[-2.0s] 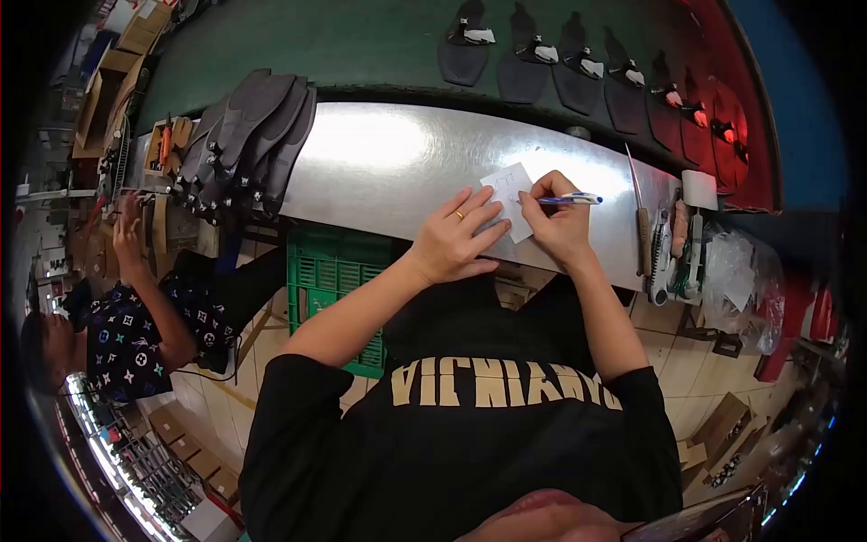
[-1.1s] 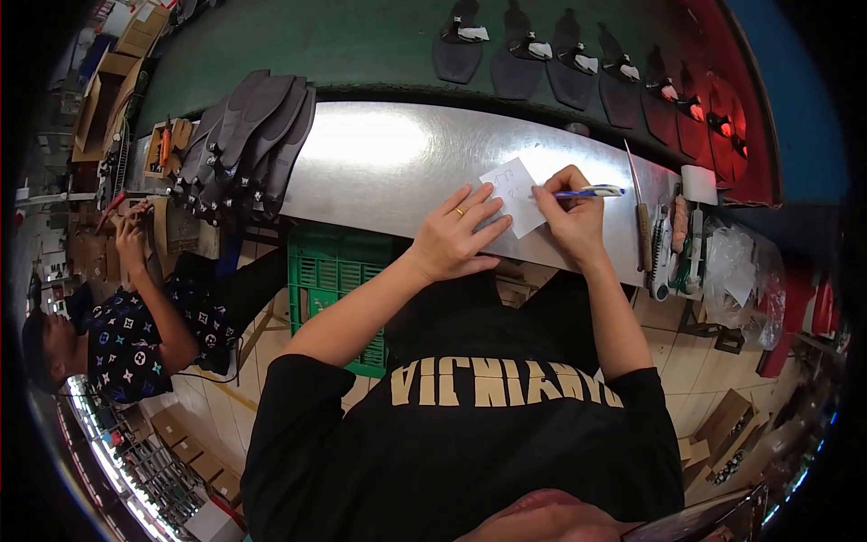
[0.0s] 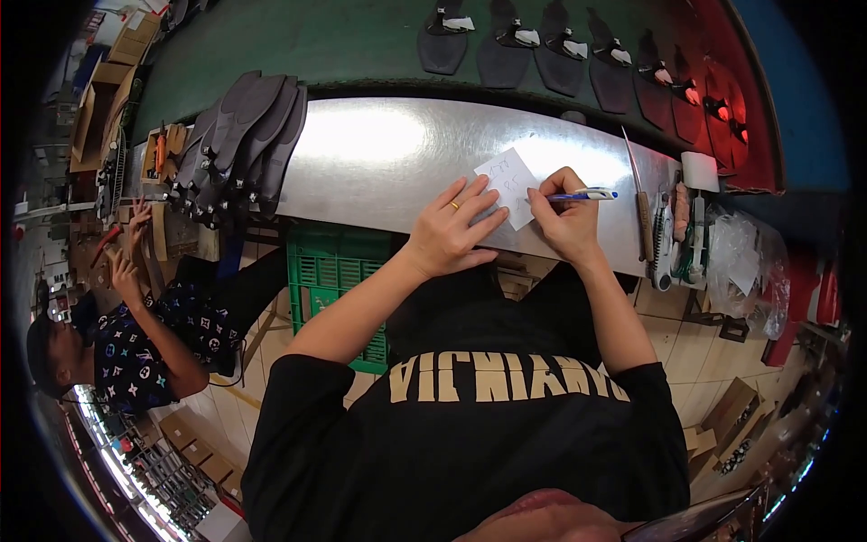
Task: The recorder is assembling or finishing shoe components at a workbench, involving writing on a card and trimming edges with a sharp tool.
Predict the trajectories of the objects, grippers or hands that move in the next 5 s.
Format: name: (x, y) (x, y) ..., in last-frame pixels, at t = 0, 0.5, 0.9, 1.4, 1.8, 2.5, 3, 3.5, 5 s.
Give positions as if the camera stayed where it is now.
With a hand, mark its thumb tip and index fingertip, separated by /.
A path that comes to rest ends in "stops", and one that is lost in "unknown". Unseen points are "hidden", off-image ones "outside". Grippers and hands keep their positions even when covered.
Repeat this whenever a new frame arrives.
white paper card: (509, 186) (509, 186) (509, 185) (513, 185) (514, 187) (133, 195) (144, 205) (109, 255) hidden
blue and white pen: (577, 196) (575, 195) (585, 201) (583, 195) (642, 203) hidden hidden hidden hidden
black heeled shoe sole: (443, 37) (443, 37) (443, 37) (443, 37) (443, 37) (443, 37) (443, 37) (443, 37) (568, 228)
right hand: (529, 195)/(545, 200) (531, 194)/(546, 198) (537, 197)/(552, 201) (540, 191)/(554, 197) (617, 191)/(624, 188) (751, 167)/(763, 167) (754, 248)/(764, 243) (755, 271)/(764, 266) (609, 234)/(606, 189)

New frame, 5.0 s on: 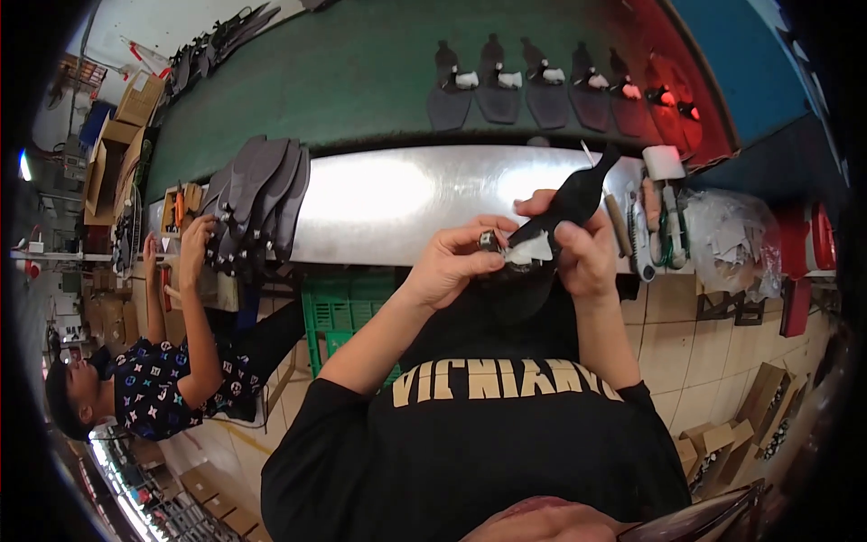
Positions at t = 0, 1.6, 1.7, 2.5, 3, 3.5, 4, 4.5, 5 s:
black heeled shoe sole: (545, 244) (510, 278) (511, 282) (511, 287) (503, 283) (504, 284) (506, 289) (502, 294) (489, 278)
left hand: (499, 263)/(505, 244) (469, 274)/(478, 245) (469, 277)/(480, 248) (474, 273)/(494, 248) (476, 275)/(491, 245) (479, 272)/(494, 244) (475, 261)/(492, 248) (484, 273)/(498, 269) (470, 258)/(478, 253)
right hand: (562, 232)/(556, 197) (518, 292)/(517, 255) (515, 294)/(514, 257) (510, 291)/(508, 272) (509, 294)/(508, 280) (502, 301)/(509, 285) (514, 289)/(520, 278) (510, 288)/(524, 284) (516, 265)/(523, 260)

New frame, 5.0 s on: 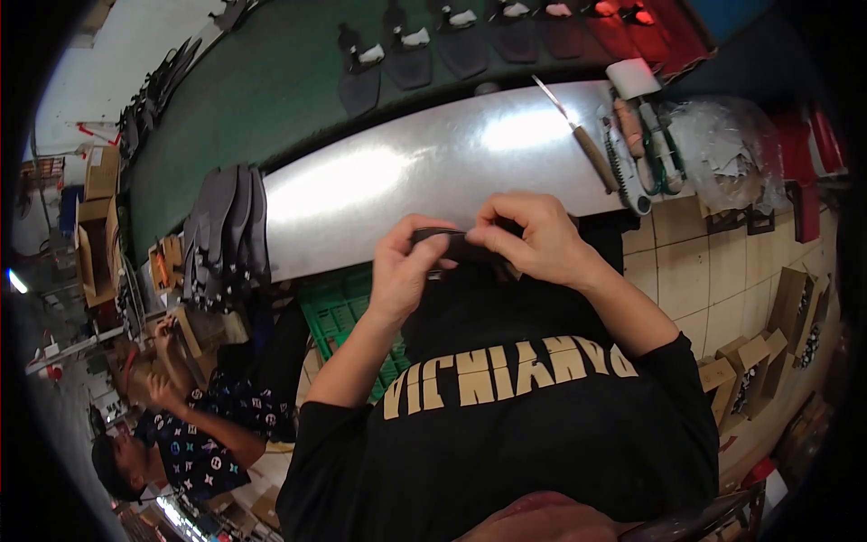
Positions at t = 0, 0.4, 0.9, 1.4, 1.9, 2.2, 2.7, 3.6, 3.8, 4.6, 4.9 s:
wooden-handled awl: (578, 131) (569, 129) (469, 253) (472, 270) (476, 253) (451, 280) (434, 287) (541, 149) (574, 142) (579, 154) (582, 160)
black heeled shoe sole: (463, 248) (443, 177) (476, 164) (479, 180) (487, 211) (483, 176) (362, 142) (192, 239) hidden hidden hidden
black heeled shoe sole: (359, 73) (359, 73) (359, 73) (359, 73) (359, 73) (359, 73) (359, 73) (359, 73) (359, 73) (462, 189) (475, 276)
left hand: (434, 234)/(442, 225) (387, 225)/(401, 209) (420, 209)/(438, 208) (382, 211)/(431, 210) (342, 240)/(427, 230) (343, 224)/(413, 220) (363, 195)/(395, 198) (259, 151)/(244, 145) (344, 79)/(319, 69) (429, 194)/(425, 160) (429, 259)/(430, 227)
right hand: (484, 229)/(492, 222) (579, 149)/(575, 123) (474, 263)/(460, 214) (474, 267)/(462, 220) (477, 258)/(464, 247) (467, 282)/(456, 273) (452, 276)/(448, 275) (550, 159)/(540, 137) (585, 157)/(580, 129) (542, 179)/(515, 151) (530, 276)/(560, 247)

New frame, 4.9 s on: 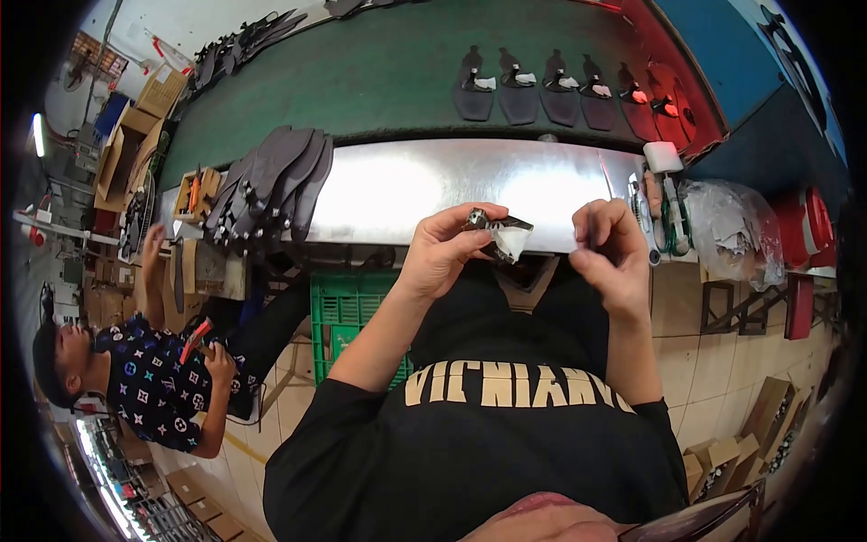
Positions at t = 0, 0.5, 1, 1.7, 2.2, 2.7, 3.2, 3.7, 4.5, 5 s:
black heeled shoe sole: (522, 257) (516, 271) (521, 246) (538, 247) (533, 247) (530, 253) (530, 245) (522, 257) (526, 250) (479, 188)
left hand: (486, 237)/(494, 213) (475, 267)/(478, 236) (483, 259)/(485, 230) (485, 271)/(503, 246) (491, 257)/(510, 230) (490, 260)/(504, 229) (486, 244)/(500, 221) (490, 252)/(510, 252) (490, 253)/(502, 248) (439, 223)/(454, 221)
right hand: (572, 256)/(596, 239) (532, 297)/(530, 252) (532, 282)/(529, 241) (531, 281)/(527, 242) (526, 272)/(523, 259) (520, 287)/(522, 265) (521, 276)/(525, 262) (525, 267)/(537, 263) (530, 256)/(528, 251) (603, 211)/(609, 180)

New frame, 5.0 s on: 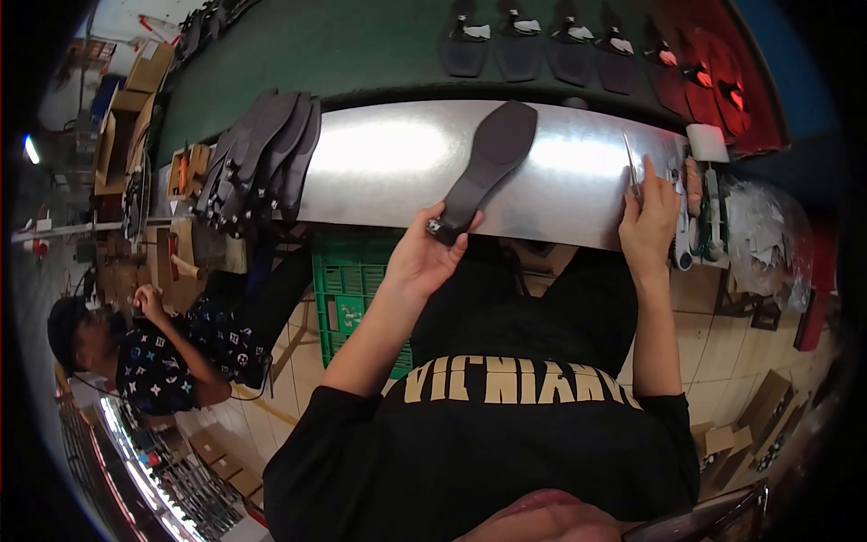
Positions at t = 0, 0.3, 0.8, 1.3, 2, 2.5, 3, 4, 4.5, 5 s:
wooden-handled awl: (637, 190) (614, 219) (527, 259) (524, 265) (521, 281) (535, 261) (499, 297) (542, 236) (607, 190) (644, 175)
black heeled shoe sole: (485, 165) (505, 160) (517, 155) (532, 168) (558, 194) (563, 207) (553, 178) (412, 116) (204, 175) hidden
left hand: (438, 204)/(458, 198) (454, 198)/(471, 202) (467, 192)/(481, 200) (476, 195)/(493, 204) (451, 188)/(492, 206) (421, 192)/(479, 223) (406, 177)/(470, 205) (390, 154)/(422, 159) (175, 164)/(174, 174) (431, 41)/(414, 25)
right hand: (632, 196)/(643, 161) (604, 221)/(596, 190) (523, 251)/(511, 218) (523, 266)/(519, 219) (522, 272)/(514, 235) (531, 264)/(522, 248) (514, 292)/(509, 283) (544, 240)/(541, 243) (609, 194)/(600, 197) (657, 188)/(657, 163)

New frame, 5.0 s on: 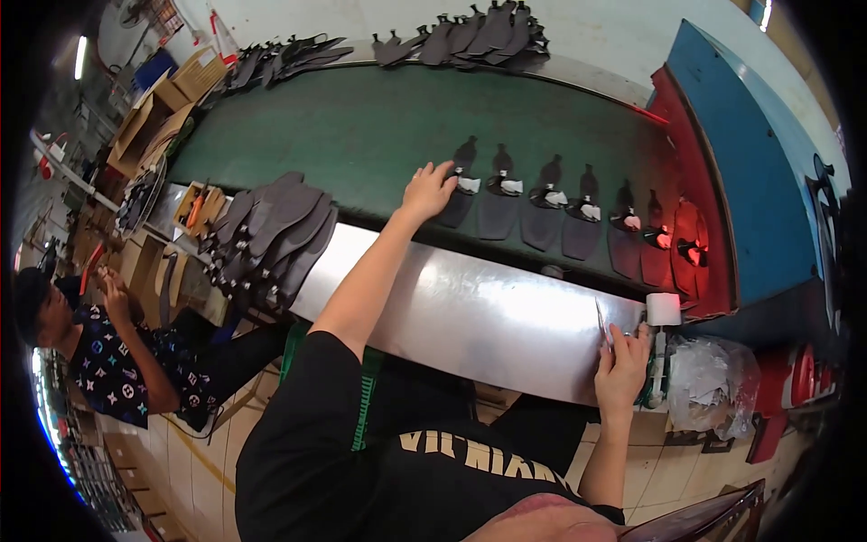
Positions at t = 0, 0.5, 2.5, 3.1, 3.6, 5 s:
wooden-handled awl: (606, 341) hidden (617, 364) stops
black heeled shoe sole: (459, 187) (471, 183) (505, 396) (505, 396) (495, 397) (486, 403)
left hand: (461, 184)/(451, 163) (471, 197)/(466, 178) (464, 386)/(480, 362) (466, 388)/(488, 370) (466, 389)/(487, 367) (475, 390)/(481, 389)
right hand: (615, 352)/(620, 331) (596, 356)/(605, 337) (504, 411)/(510, 379) (502, 407)/(509, 378) (495, 414)/(497, 401) (495, 404)/(503, 399)

